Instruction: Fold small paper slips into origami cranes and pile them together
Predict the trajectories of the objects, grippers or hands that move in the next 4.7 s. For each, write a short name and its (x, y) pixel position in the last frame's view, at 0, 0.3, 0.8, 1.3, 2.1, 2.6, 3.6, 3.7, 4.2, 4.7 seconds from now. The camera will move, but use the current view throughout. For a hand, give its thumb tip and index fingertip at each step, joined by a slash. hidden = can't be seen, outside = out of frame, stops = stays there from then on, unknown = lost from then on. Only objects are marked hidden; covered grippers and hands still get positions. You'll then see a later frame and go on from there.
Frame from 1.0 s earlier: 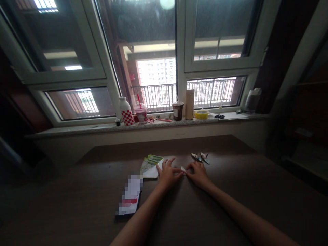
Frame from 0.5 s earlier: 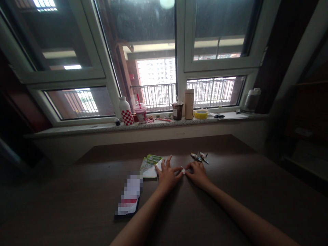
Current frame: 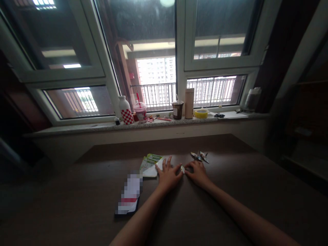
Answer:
left hand: (183, 172)/(181, 164) (182, 172)/(180, 165) (182, 172)/(181, 167) (182, 172)/(181, 166) (181, 173)/(182, 170) (181, 173)/(182, 173) (183, 173)/(181, 172) (182, 173)/(180, 169) (182, 173)/(182, 173) (182, 170)/(182, 170)

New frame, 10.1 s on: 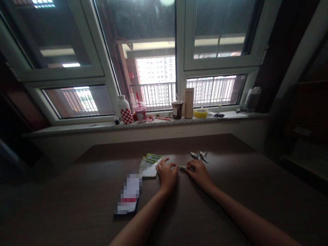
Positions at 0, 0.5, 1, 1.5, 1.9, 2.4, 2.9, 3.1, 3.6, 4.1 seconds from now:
left hand: (177, 166)/(177, 166) (180, 169)/(180, 170) (181, 170)/(181, 170) (182, 170)/(182, 169) (181, 170)/(182, 168) (182, 172)/(182, 170) stops

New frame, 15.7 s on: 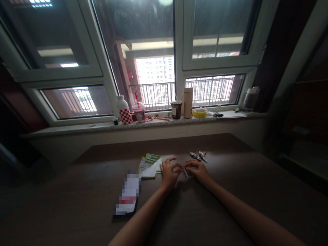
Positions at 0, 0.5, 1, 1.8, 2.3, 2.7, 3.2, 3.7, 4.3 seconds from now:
right hand: (186, 169)/(184, 167) (185, 170)/(184, 167) (184, 170)/(184, 169) (185, 165)/(185, 160) (184, 165)/(184, 166) stops

